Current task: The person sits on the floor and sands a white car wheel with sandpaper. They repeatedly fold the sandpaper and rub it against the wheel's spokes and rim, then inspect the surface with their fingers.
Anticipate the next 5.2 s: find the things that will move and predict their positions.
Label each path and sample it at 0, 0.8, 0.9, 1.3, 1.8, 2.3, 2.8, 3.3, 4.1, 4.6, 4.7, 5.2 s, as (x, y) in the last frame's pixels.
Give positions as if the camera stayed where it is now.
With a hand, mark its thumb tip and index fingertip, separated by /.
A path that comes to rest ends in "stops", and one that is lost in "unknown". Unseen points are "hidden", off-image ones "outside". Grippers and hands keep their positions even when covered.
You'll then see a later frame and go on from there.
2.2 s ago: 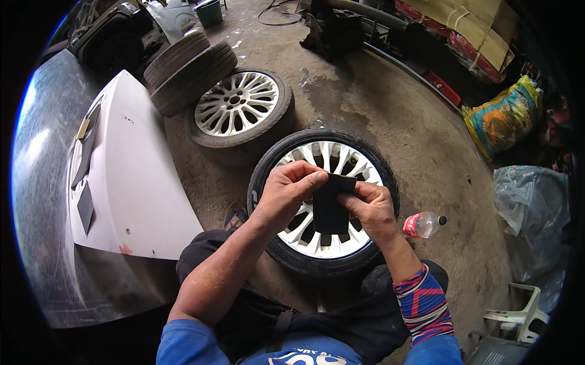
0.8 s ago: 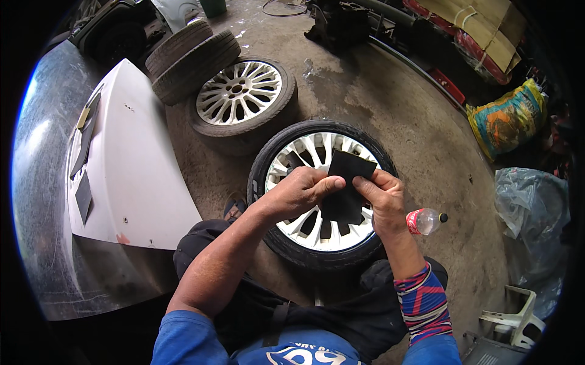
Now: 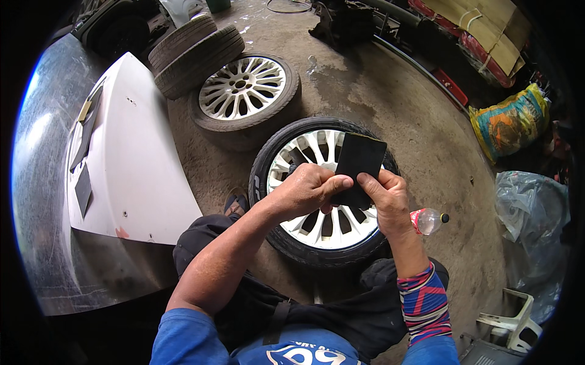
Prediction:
black sandpaper sheet with yellow backing: (358, 170) (365, 166) (364, 167) (353, 176) (345, 189) (341, 193) (342, 197) (344, 206) (352, 192) (354, 179) (354, 177) (349, 179)
left hand: (353, 179)/(336, 200) (359, 186)/(337, 207) (357, 184)/(339, 204) (347, 166)/(337, 194) (336, 152)/(339, 177) (330, 148)/(346, 162) (341, 166)/(347, 174) (342, 197)/(330, 197) (341, 170)/(335, 175) (343, 164)/(345, 167) (346, 169)/(350, 169) (349, 173)/(351, 175)
right hand: (362, 176)/(355, 176) (368, 171)/(362, 174) (366, 172)/(360, 175) (357, 181)/(349, 180) (349, 193)/(341, 189) (346, 198)/(339, 196) (354, 183)/(351, 178) (359, 186)/(360, 177) (364, 180)/(366, 180) (370, 174)/(365, 168) (371, 172)/(366, 167) (358, 177)/(359, 164)

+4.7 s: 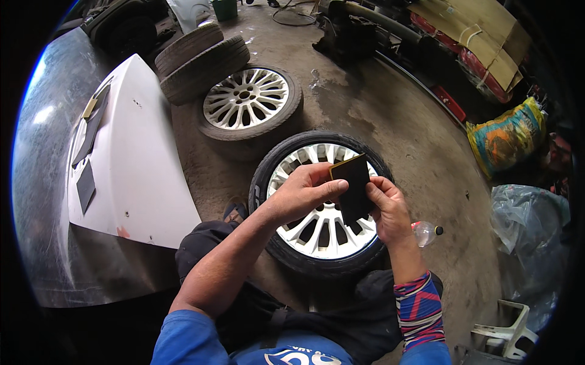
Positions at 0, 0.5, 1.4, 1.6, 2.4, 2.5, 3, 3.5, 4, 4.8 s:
black sandpaper sheet with yellow backing: (353, 189) (348, 191) (347, 186) (341, 189) (339, 202) (339, 200) (345, 196) (345, 198) (350, 201) (355, 189)
left hand: (346, 181)/(349, 181) (348, 185)/(350, 187) (326, 165)/(331, 166) (325, 171)/(328, 171) (328, 183)/(329, 175) (329, 182)/(325, 169) (343, 187)/(332, 167) (353, 196)/(348, 181) (348, 187)/(350, 178) (354, 201)/(348, 180)
right hand: (369, 185)/(364, 180) (356, 189)/(357, 177) (377, 190)/(355, 177) (364, 197)/(349, 182) (355, 196)/(350, 188) (356, 195)/(351, 188) (360, 191)/(352, 183) (361, 191)/(368, 166) (357, 196)/(368, 169) (372, 190)/(376, 169)

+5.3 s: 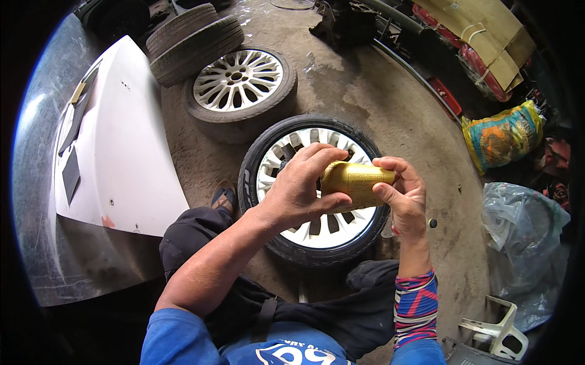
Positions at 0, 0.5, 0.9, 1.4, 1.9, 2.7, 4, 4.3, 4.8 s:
black sandpaper sheet with yellow backing: (356, 184) (357, 184) (354, 182) (354, 187) (354, 195) (340, 182) (324, 191) (332, 191) (345, 186)
left hand: (348, 197)/(347, 157) (347, 194)/(346, 161) (344, 193)/(344, 173) (345, 188)/(346, 176) (343, 193)/(340, 185) (333, 167)/(328, 170) (335, 160)/(327, 169) (342, 164)/(321, 175) (346, 177)/(329, 184)
right hand: (376, 187)/(380, 164) (370, 187)/(375, 170) (370, 187)/(371, 176) (365, 188)/(365, 182) (359, 193)/(360, 188) (361, 177)/(354, 167) (346, 190)/(340, 182) (358, 184)/(349, 179) (348, 185)/(341, 172)

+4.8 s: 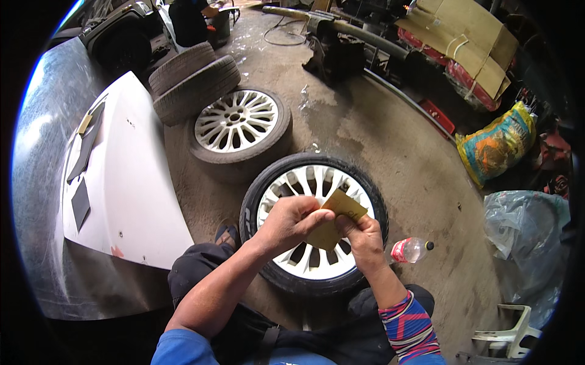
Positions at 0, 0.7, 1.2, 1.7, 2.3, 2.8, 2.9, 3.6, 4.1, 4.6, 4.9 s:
black sandpaper sheet with yellow backing: (334, 220) (343, 231) (340, 228) (348, 224) (353, 220) (359, 216) (359, 218) (356, 232) (359, 247) (355, 253) (365, 274)
left hand: (333, 213)/(319, 219) (339, 222)/(326, 240) (337, 212)/(328, 231) (344, 236)/(335, 245) (349, 242)/(340, 250) (349, 233)/(341, 244) (348, 225)/(341, 239) (338, 214)/(329, 213) (358, 224)/(350, 227) (351, 213)/(342, 218) (362, 233)/(352, 245)
right hand: (337, 219)/(331, 208) (348, 222)/(335, 215) (344, 219)/(334, 210) (351, 217)/(342, 210) (357, 213)/(347, 208) (362, 210)/(354, 204) (362, 213)/(354, 206) (373, 232)/(362, 227) (372, 239)/(361, 225) (368, 247)/(359, 239) (364, 263)/(351, 249)

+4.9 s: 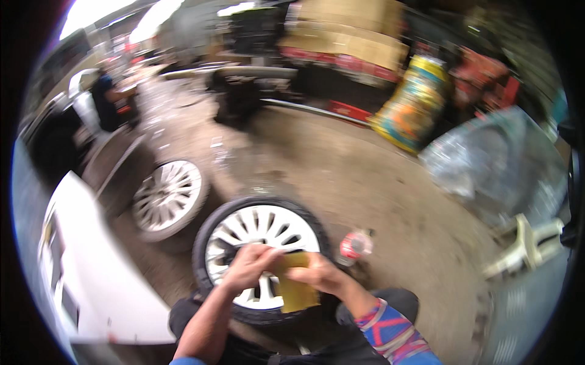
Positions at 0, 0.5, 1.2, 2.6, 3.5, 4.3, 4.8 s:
black sandpaper sheet with yellow backing: (296, 283) (257, 283) (257, 280) (254, 275) (241, 268) (243, 271) (240, 256)
left hand: (276, 251)/(276, 264) (240, 253)/(246, 267) (238, 255)/(247, 269) (253, 267)/(245, 271) (234, 252)/(230, 255) (234, 250)/(233, 255) (226, 243)/(232, 245)
right hand: (287, 275)/(274, 268) (249, 269)/(244, 270) (247, 261)/(244, 263) (248, 250)/(254, 255) (248, 258)/(250, 258) (247, 259)/(248, 260) (250, 243)/(250, 245)

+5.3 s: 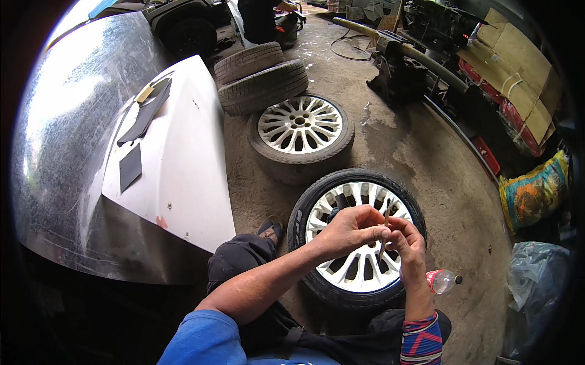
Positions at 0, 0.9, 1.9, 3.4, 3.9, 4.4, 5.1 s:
black sandpaper sheet with yellow backing: (385, 233) (389, 227) (382, 226) (377, 246) (384, 240) (385, 235) (377, 254)
left hand: (388, 230)/(384, 226) (368, 205)/(360, 208) (372, 235)/(375, 220) (379, 238)/(375, 233) (378, 236)/(374, 229) (379, 224)/(376, 225) (378, 239)/(377, 236)
right hand: (391, 234)/(390, 219) (414, 236)/(401, 219) (400, 233)/(409, 206) (389, 239)/(389, 238) (399, 234)/(397, 236) (408, 227)/(399, 224) (383, 243)/(382, 238)

